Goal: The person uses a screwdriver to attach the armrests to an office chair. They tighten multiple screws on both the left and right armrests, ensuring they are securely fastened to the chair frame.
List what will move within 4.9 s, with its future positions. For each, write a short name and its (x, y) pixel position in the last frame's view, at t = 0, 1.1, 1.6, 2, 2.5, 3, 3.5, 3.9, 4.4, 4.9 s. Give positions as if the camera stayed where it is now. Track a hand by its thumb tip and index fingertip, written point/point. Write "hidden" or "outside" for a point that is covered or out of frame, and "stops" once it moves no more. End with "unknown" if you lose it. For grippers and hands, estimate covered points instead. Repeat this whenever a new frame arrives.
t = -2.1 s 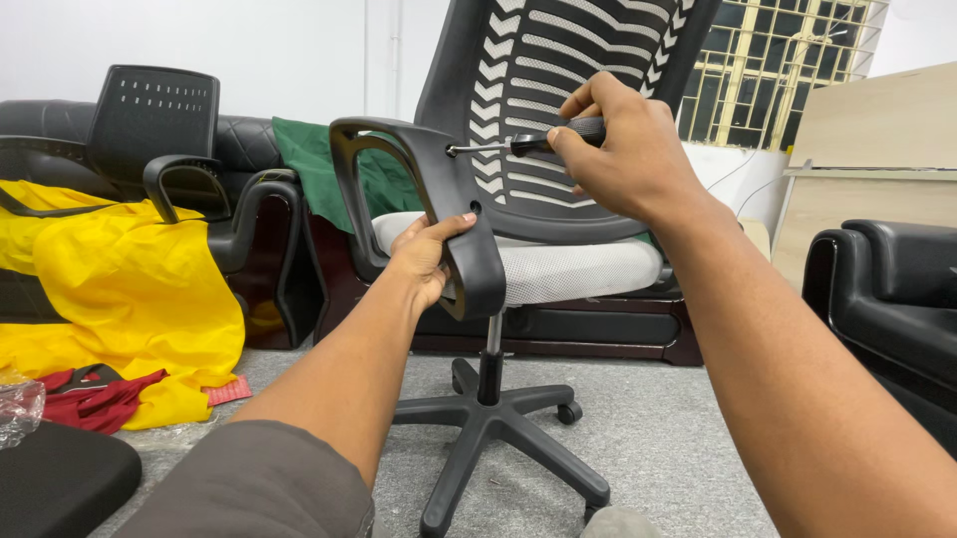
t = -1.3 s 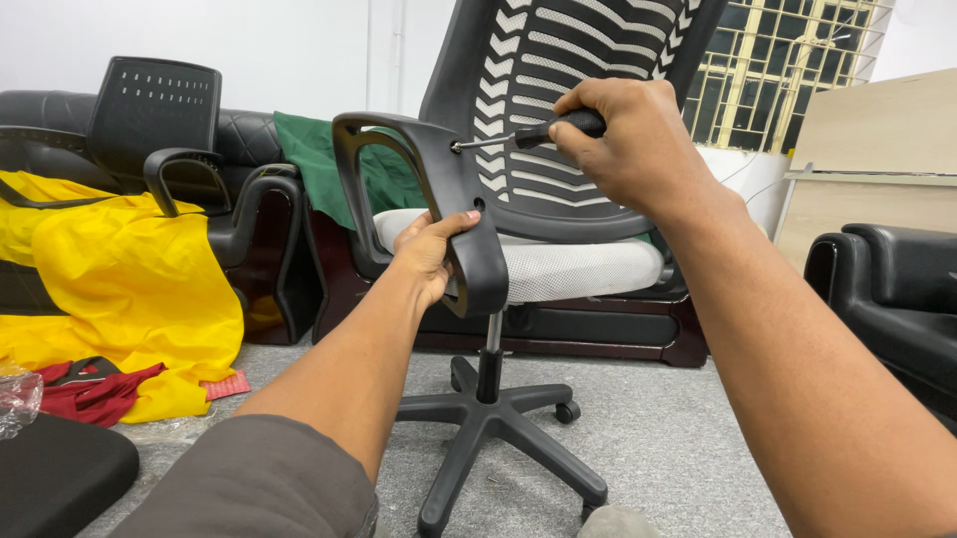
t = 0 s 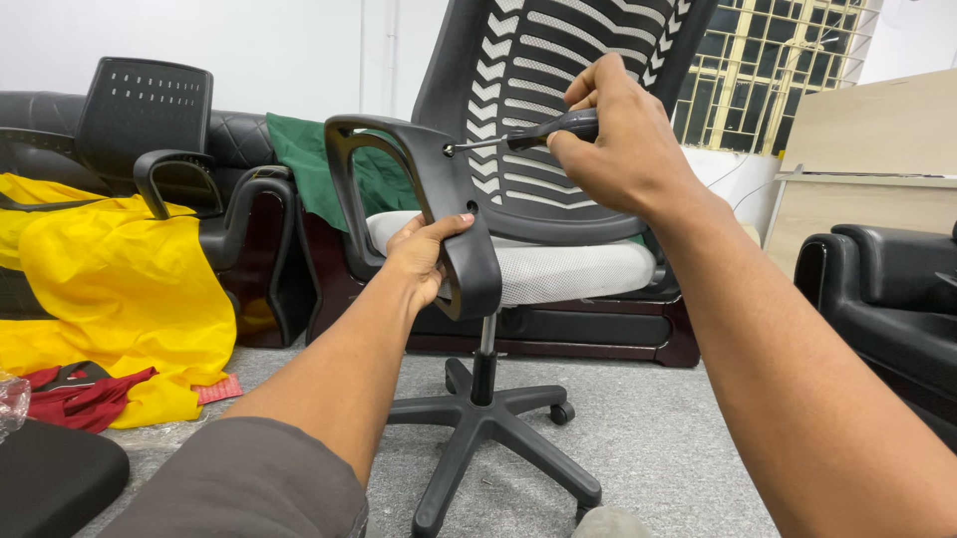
left hand: (468, 220)/(452, 211) (468, 219)/(453, 210) (469, 219)/(454, 211) (470, 219)/(454, 210) (469, 218)/(450, 209) (470, 221)/(444, 213) (468, 220)/(454, 212) (469, 224)/(439, 218) (470, 219)/(466, 206) (449, 162)/(450, 169)
right hand: (549, 121)/(576, 98) (557, 141)/(558, 112) (558, 153)/(551, 133) (558, 156)/(552, 138) (556, 154)/(549, 139) (549, 128)/(571, 109) (553, 143)/(552, 114) (537, 134)/(566, 128) (554, 136)/(557, 104) (558, 148)/(569, 121)

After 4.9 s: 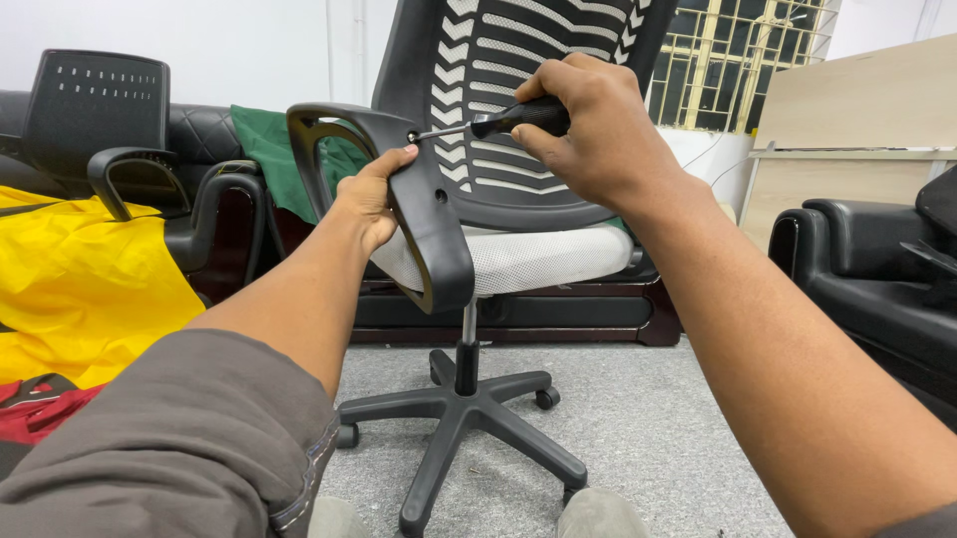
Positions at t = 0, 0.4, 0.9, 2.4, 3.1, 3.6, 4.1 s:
right hand: (517, 131)/(526, 103) (524, 112)/(532, 87) (512, 111)/(523, 83) (516, 104)/(535, 88) (527, 114)/(554, 158) (516, 143)/(527, 119) (519, 110)/(527, 144)

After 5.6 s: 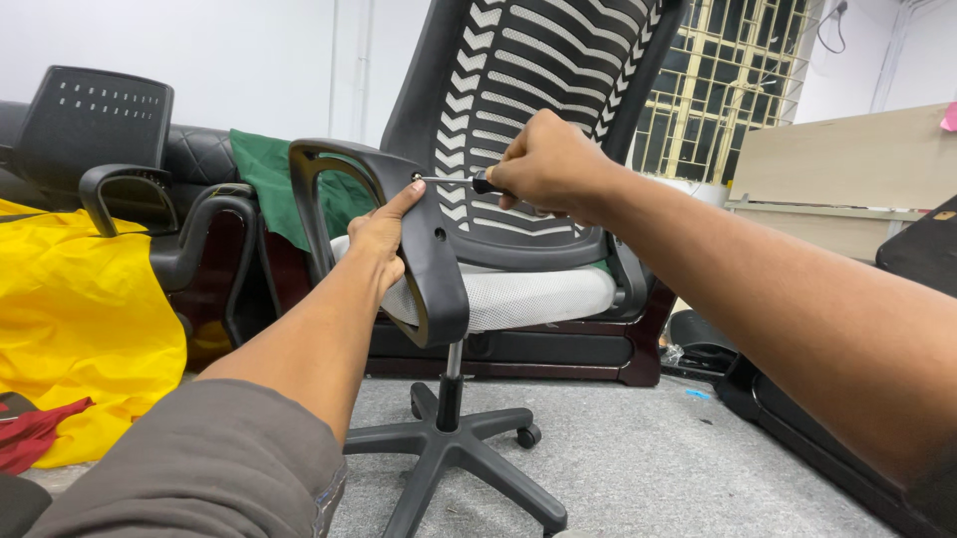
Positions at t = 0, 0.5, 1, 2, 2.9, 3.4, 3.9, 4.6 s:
black-handled screwdriver: (481, 182) (494, 174) (484, 182) (483, 193) (480, 182) (474, 169) (493, 185) (531, 223)
metal screw: (417, 176) (419, 169) (419, 171) (420, 180) (421, 182) (413, 179) (415, 188) (346, 197)
left hand: (421, 187)/(415, 201) (422, 183)/(418, 198) (425, 185)/(415, 202) (424, 189)/(416, 201) (424, 188)/(415, 205) (421, 189)/(412, 207) (422, 192)/(416, 204) (438, 226)/(430, 227)
right hand: (498, 178)/(506, 194) (504, 184)/(495, 159) (489, 169)/(495, 191) (499, 194)/(492, 193) (490, 192)/(516, 189) (484, 159)/(489, 154) (505, 178)/(525, 207) (542, 232)/(548, 251)

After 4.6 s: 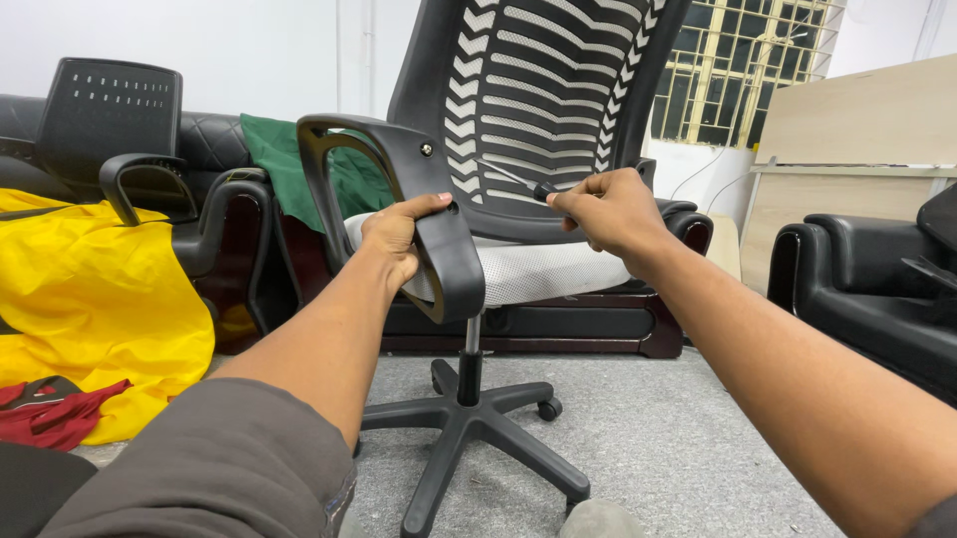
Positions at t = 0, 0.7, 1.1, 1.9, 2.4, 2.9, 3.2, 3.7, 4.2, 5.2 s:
black-handled screwdriver: (541, 191) (543, 236) (550, 252) (731, 210) (681, 227) (728, 323) (763, 430) outside outside outside
black and white mesh office chair: (490, 230) (494, 234) (492, 233) (486, 233) (480, 228) (466, 277) stops
left hand: (447, 199)/(439, 200) (366, 163)/(380, 187) (393, 181)/(313, 154) (396, 205)/(347, 160) (533, 283)/(536, 246) (546, 325)/(551, 309) (571, 377)/(575, 366) (591, 471)/(592, 461) (590, 476)/(591, 470) (498, 417)/(500, 412)
right hand: (553, 201)/(559, 220) (548, 246)/(563, 253) (553, 268)/(570, 268) (677, 220)/(682, 230) (648, 229)/(648, 228) (728, 308)/(704, 331) (749, 417)/(736, 434) outside outside outside

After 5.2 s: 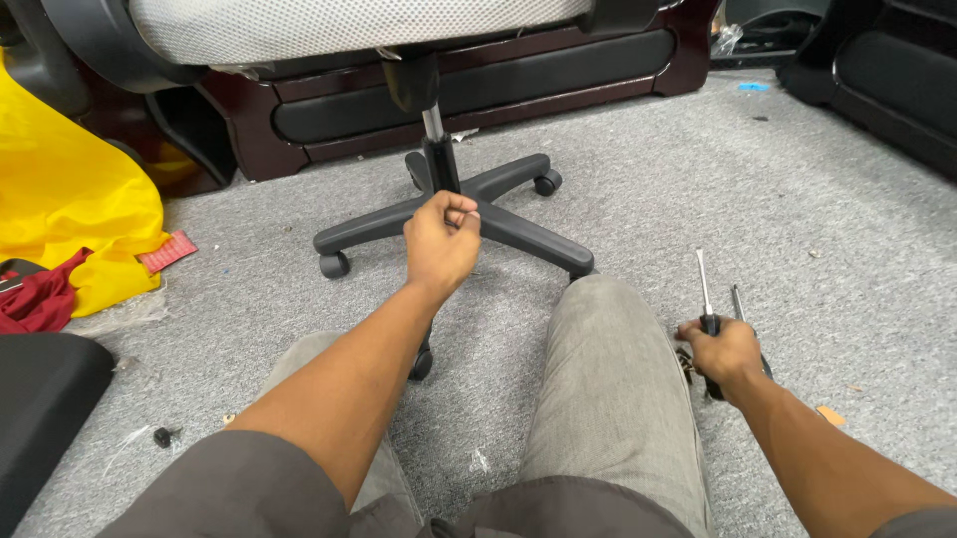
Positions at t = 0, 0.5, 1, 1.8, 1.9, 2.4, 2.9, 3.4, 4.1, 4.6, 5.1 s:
black-handled screwdriver: (709, 323) (750, 4) outside outside outside outside outside outside outside outside outside
black and white mesh office chair: (396, 52) (396, 52) outside (378, 4) (382, 7) (375, 17) stops
left hand: (472, 216)/(474, 210) outside outside outside outside outside outside outside outside outside outside
right hand: (686, 330)/(686, 335) outside outside outside outside outside outside outside outside outside outside

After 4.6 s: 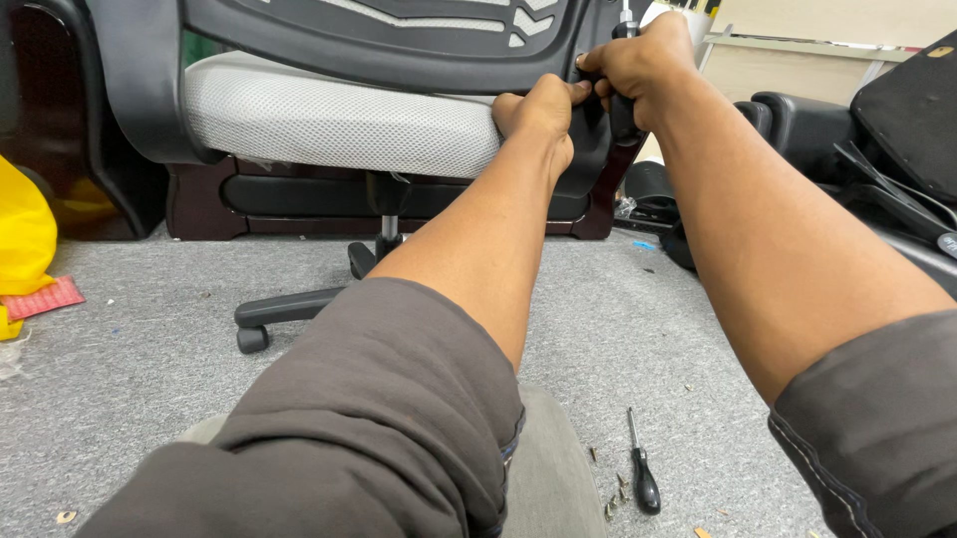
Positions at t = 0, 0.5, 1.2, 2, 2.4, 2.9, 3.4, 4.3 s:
black-handled screwdriver: (625, 45) (627, 111) (608, 113) (601, 43) (576, 50) (605, 23) (606, 18) (612, 16)
metal screw: (580, 60) (575, 64) (575, 64) (571, 67) stops
left hand: (583, 86)/(561, 95) (583, 86)/(553, 96) (568, 86)/(560, 94) (573, 87)/(536, 107) (570, 88)/(538, 110) (570, 87)/(523, 104) stops
right hand: (585, 58)/(605, 63) (607, 95)/(605, 101) (620, 151)/(620, 107) (631, 20)/outside (574, 7)/outside outside outside outside

